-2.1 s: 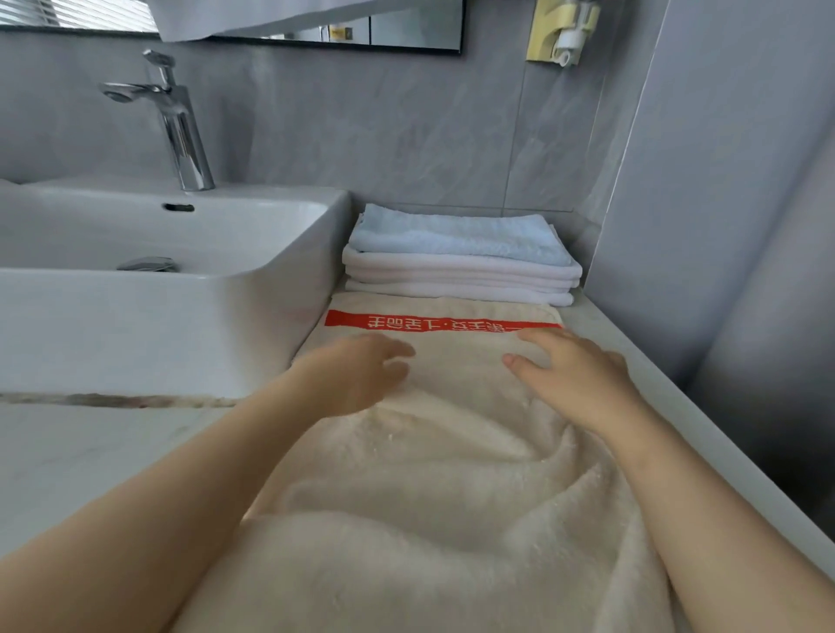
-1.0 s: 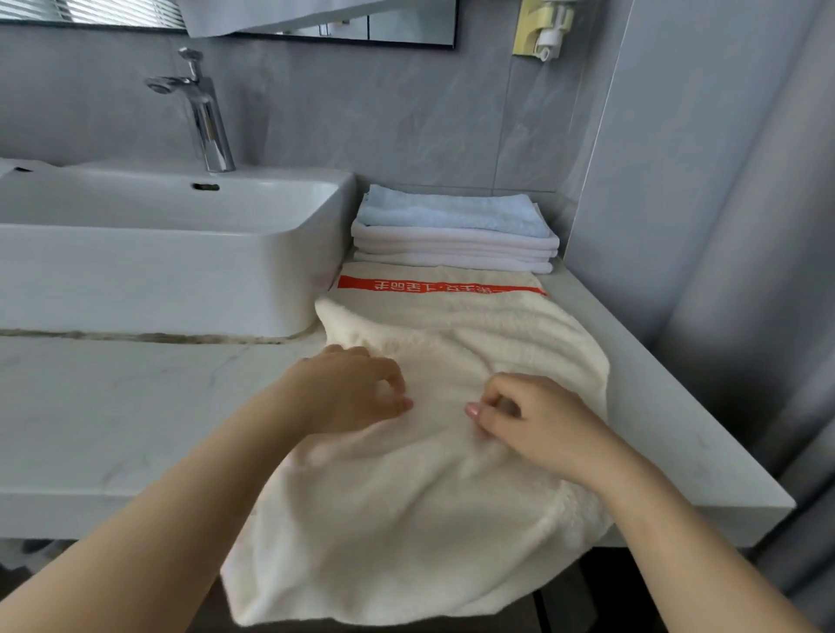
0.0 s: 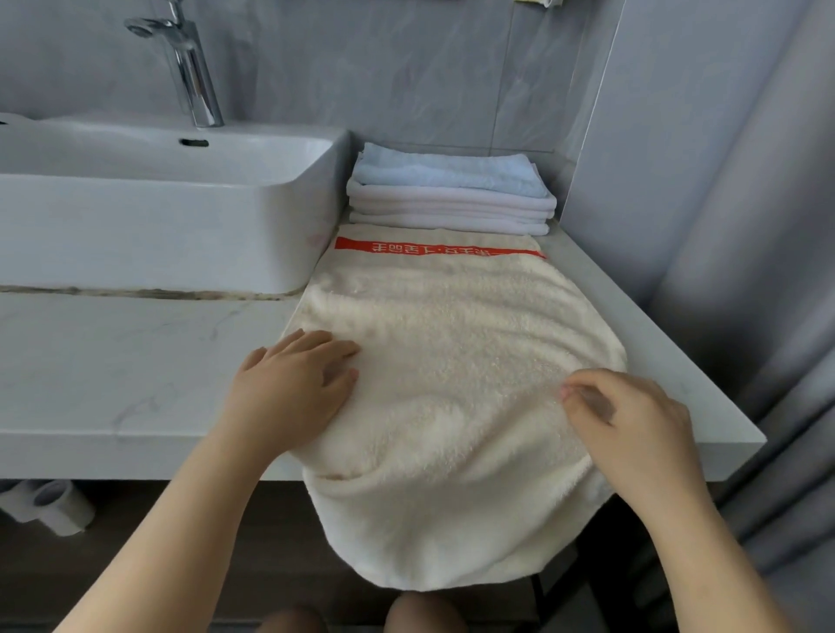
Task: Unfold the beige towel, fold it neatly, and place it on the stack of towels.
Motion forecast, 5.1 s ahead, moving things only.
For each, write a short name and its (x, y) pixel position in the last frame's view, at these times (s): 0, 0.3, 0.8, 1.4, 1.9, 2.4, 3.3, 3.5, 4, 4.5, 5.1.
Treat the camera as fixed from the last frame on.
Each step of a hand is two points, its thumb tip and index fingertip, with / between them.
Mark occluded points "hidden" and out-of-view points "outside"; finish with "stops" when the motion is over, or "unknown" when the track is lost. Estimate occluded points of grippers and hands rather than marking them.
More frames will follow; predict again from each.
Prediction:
beige towel with red stripe: (454, 392) (450, 399) (457, 405) (466, 434) (465, 452) (453, 390) (447, 380) (446, 379) (445, 378) (454, 278) (448, 332)
left hand: (353, 354)/(361, 328) (313, 360)/(319, 365) (301, 443)/(272, 467) (322, 443)/(311, 480) (311, 424)/(285, 452) (321, 309)/(306, 244) (313, 340)/(301, 296) (317, 337)/(266, 319) (291, 382)/(284, 393) (296, 221)/(317, 220) (338, 317)/(334, 326)
right hand: (559, 393)/(560, 392) (580, 394)/(570, 392) (617, 434)/(657, 450) (591, 455)/(589, 463) (601, 448)/(597, 441) (615, 280)/(608, 280) (584, 358)/(615, 335) (580, 367)/(614, 394) (604, 402)/(611, 413) (609, 228)/(596, 213) (549, 348)/(526, 304)

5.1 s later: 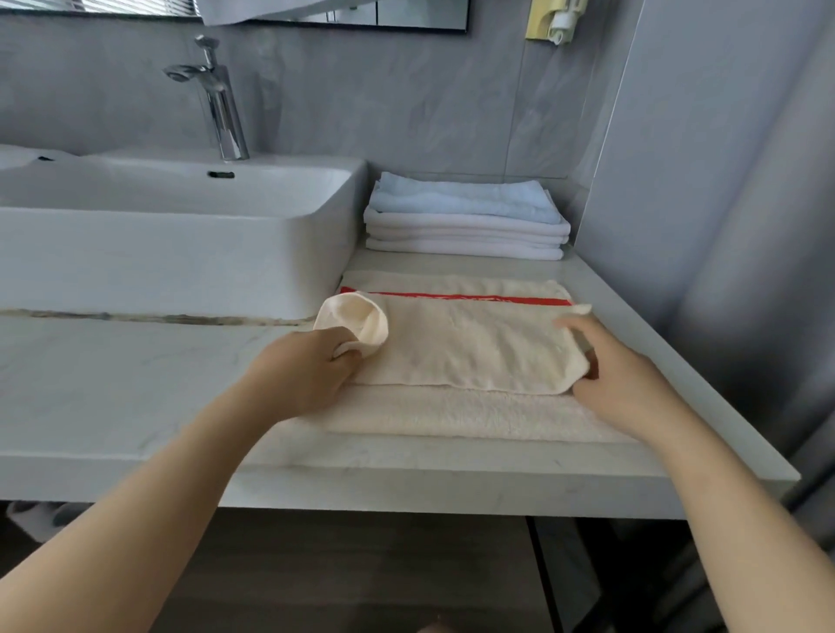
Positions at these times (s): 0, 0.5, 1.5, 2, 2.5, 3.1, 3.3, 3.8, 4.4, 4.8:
beige towel with red stripe: (463, 359) (468, 343) (463, 354) (467, 354) (473, 353) (471, 350) (468, 351) (469, 356) (483, 341) (485, 343)
left hand: (355, 344)/(351, 352) (352, 187)/(359, 201) (370, 320)/(371, 309) (316, 365)/(289, 373) (323, 337)/(308, 349) (286, 348)/(277, 304) (271, 360)/(264, 327) (325, 348)/(330, 326) (361, 318)/(331, 316) (320, 340)/(309, 347)
right hand: (566, 376)/(542, 331) (571, 230)/(594, 215) (535, 335)/(537, 322) (634, 391)/(648, 410) (638, 371)/(652, 401) (656, 367)/(659, 386) (650, 368)/(662, 392) (622, 362)/(615, 373) (631, 346)/(631, 353) (655, 359)/(661, 365)

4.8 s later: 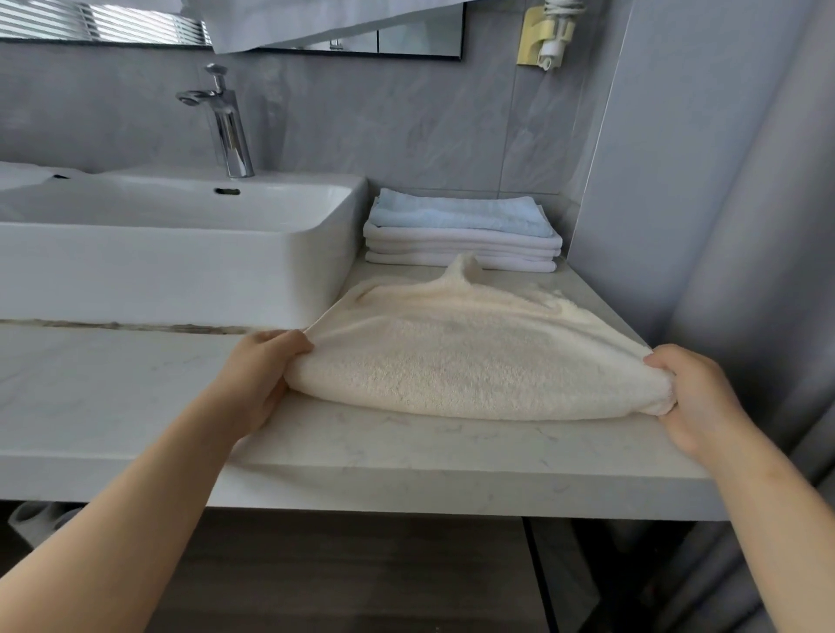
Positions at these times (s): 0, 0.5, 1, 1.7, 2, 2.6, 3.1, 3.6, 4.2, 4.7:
beige towel with red stripe: (476, 350) (471, 361) (482, 369) (484, 385) (479, 390) (469, 382) (467, 371) stops
left hand: (320, 348)/(309, 354) (315, 362)/(314, 353) (332, 375)/(335, 361) (342, 351)/(319, 340) (387, 300)/(379, 291) (376, 279)/(380, 285) (376, 284)/(383, 283) (374, 259)/(375, 268) (382, 282)/(385, 286) (397, 288)/(387, 289)
right hand: (640, 366)/(644, 371) (632, 370)/(649, 373) (638, 385)/(629, 372) (637, 342)/(629, 341) (570, 317)/(579, 330) (550, 305)/(556, 311) (554, 282)/(544, 262) (534, 272)/(535, 283) (568, 300)/(567, 308) (544, 305)/(546, 300)

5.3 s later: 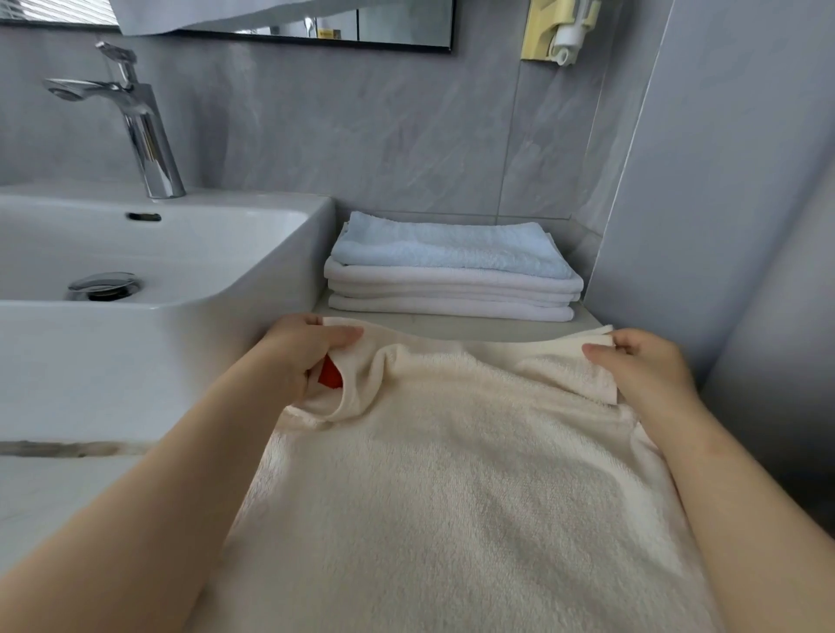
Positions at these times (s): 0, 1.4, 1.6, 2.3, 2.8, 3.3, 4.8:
beige towel with red stripe: (463, 489) outside outside outside outside outside (474, 491)
left hand: (365, 332)/(350, 333) (35, 536)/outside (78, 519)/(21, 561) (156, 457)/(96, 490) (139, 465)/(67, 496) (190, 498)/(181, 477) (401, 364)/(359, 340)
right hand: (581, 348)/(587, 352) (781, 527)/(814, 562) (747, 501)/(772, 527) (710, 489)/(744, 479) (742, 522)/(730, 467) (719, 462)/(743, 448) (541, 354)/(568, 302)

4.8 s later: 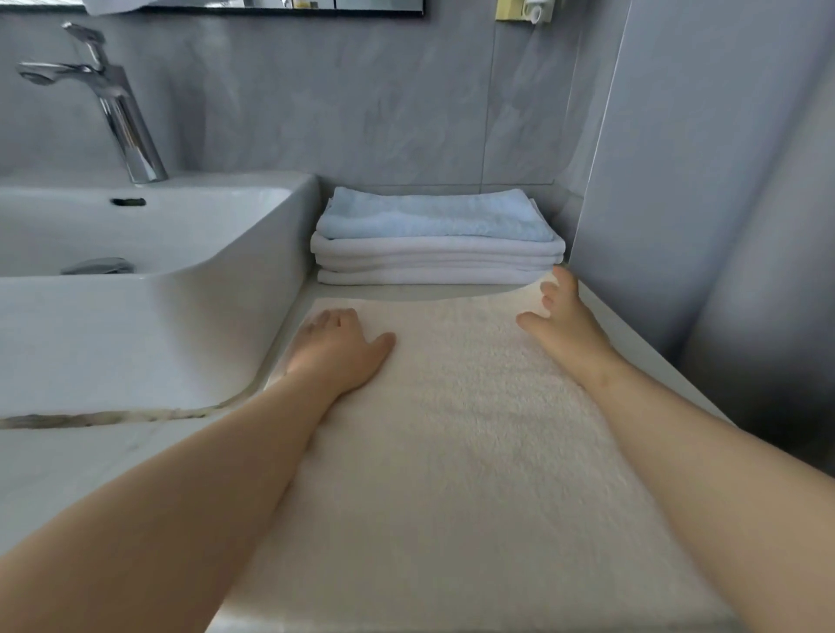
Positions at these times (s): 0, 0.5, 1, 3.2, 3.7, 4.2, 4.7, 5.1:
beige towel with red stripe: (463, 444) (450, 434) (460, 441) (458, 463) (462, 400) (454, 391) (453, 409) (455, 415)
left hand: (389, 330)/(348, 310) (383, 334)/(367, 293) (339, 547)/(355, 403) (280, 452)/(315, 446) (284, 372)/(284, 381) (292, 374)/(287, 393) (318, 369)/(322, 371) (248, 489)/(307, 385)
right hand: (522, 312)/(548, 262) (489, 325)/(493, 300) (524, 476)/(530, 405) unknown

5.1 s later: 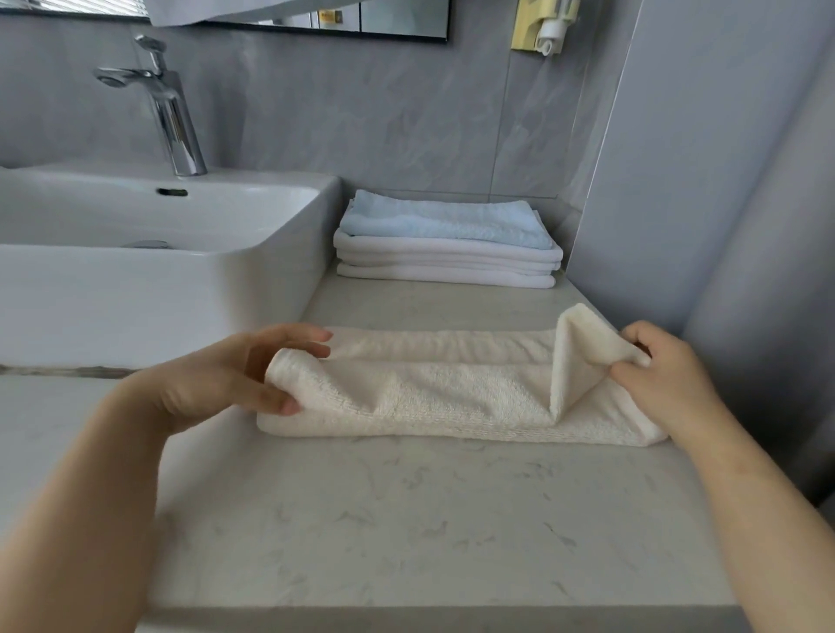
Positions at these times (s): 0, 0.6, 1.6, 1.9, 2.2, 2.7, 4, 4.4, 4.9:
left hand: (290, 425)/(337, 351) (316, 331)/(303, 314) (347, 316)/(340, 319) (348, 316)/(348, 318) (344, 305)/(349, 306) (353, 318)/(356, 321) (418, 352)/(423, 325) (409, 380)/(407, 343) (343, 364)/(295, 351)
right hand: (616, 363)/(610, 359) (606, 339)/(609, 344) (584, 343)/(589, 340) (577, 336)/(577, 298) (593, 323)/(583, 301) (581, 312)/(572, 289) (506, 345)/(528, 316) (540, 364)/(561, 338) (574, 364)/(596, 370)

